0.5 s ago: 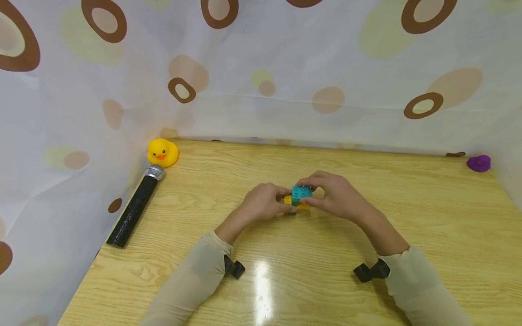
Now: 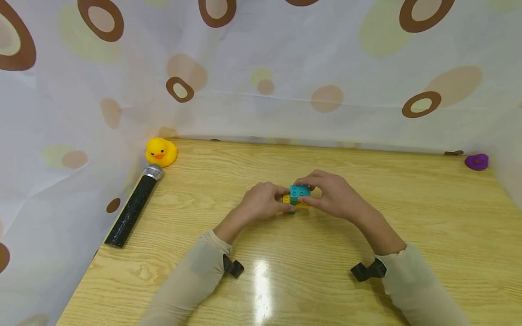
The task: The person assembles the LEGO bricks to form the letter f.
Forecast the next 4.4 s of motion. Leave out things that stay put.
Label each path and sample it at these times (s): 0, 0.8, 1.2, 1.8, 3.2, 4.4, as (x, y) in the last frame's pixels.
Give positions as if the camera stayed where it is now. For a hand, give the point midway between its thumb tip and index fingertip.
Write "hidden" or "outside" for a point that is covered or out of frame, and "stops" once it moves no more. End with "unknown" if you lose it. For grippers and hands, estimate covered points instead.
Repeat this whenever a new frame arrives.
teal LEGO brick: (300, 191) (300, 192) (300, 192) (300, 192) (303, 179) (312, 177)
green, yellow and red LEGO stack: (293, 204) (292, 204) (293, 204) (292, 204) (300, 196) (310, 194)
left hand: (299, 199) (298, 198) (298, 199) (298, 199) (304, 188) (311, 178)
right hand: (302, 192) (302, 193) (302, 193) (302, 193) (313, 178) (322, 176)

